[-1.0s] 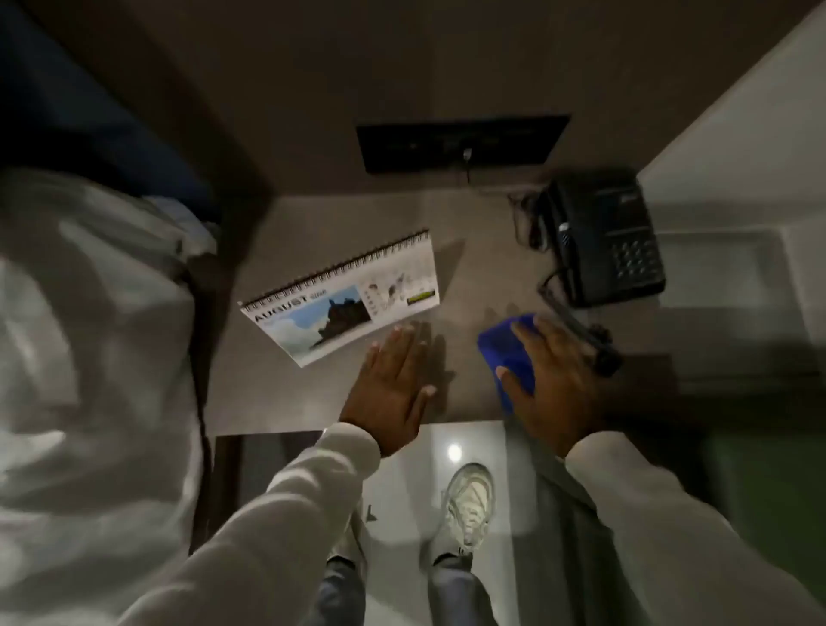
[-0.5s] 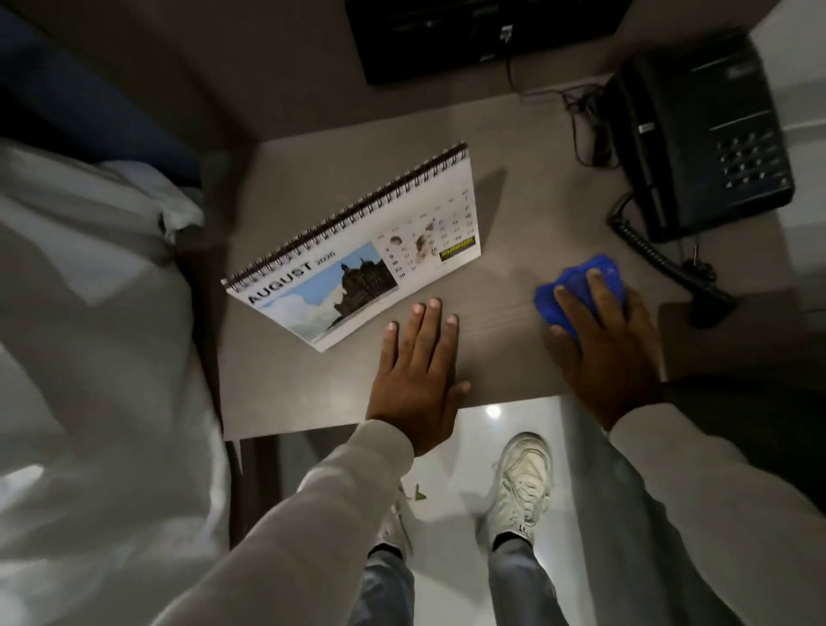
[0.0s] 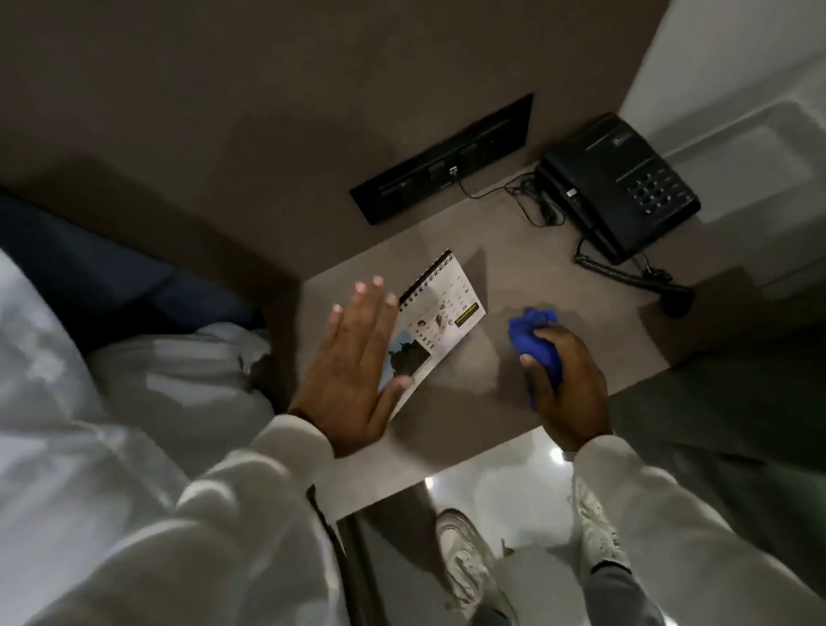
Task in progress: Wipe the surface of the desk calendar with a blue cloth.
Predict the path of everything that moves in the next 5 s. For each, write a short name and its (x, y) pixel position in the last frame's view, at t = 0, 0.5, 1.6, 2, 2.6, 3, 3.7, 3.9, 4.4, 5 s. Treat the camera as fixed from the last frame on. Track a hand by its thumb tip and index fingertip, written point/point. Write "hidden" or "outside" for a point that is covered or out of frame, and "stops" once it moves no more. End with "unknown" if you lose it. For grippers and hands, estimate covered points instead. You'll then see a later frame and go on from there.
spiral-bound desk calendar: (416, 333) (419, 343) (443, 343) (441, 346) (440, 343) stops
blue cloth: (534, 343) (448, 335) (424, 348) (444, 340) (444, 343) (468, 310) (467, 304) (434, 346) (431, 346) (439, 333)
left hand: (410, 374)/(389, 299) (419, 371)/(416, 289) stops
right hand: (526, 358)/(534, 333) (441, 339)/(458, 313) (394, 366)/(417, 340) (415, 349)/(441, 327) (415, 352)/(436, 328) (440, 316)/(460, 293) (441, 309)/(460, 286) (402, 359)/(416, 333) (393, 358)/(409, 338) (399, 346)/(422, 322)

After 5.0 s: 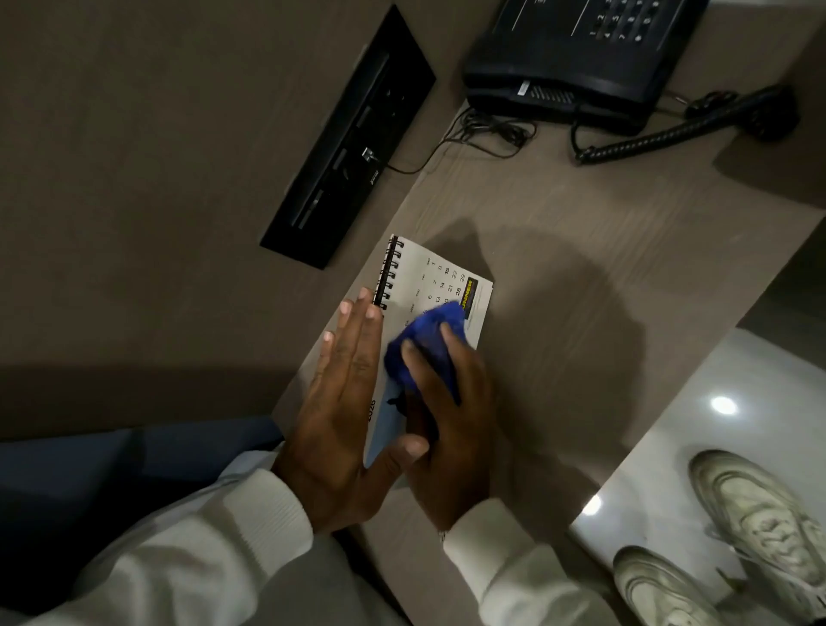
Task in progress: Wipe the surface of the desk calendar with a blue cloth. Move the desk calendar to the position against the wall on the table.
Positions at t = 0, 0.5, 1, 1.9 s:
spiral-bound desk calendar: (409, 358) (408, 359) (411, 355) (373, 395)
blue cloth: (425, 348) (450, 330) (517, 411) (574, 228)
left hand: (427, 427)/(375, 308) (429, 424)/(374, 313) (427, 413)/(368, 307) (278, 514)/(306, 452)
right hand: (399, 391)/(413, 344) (433, 353)/(445, 315) (539, 450)/(509, 402) (364, 251)/(387, 251)

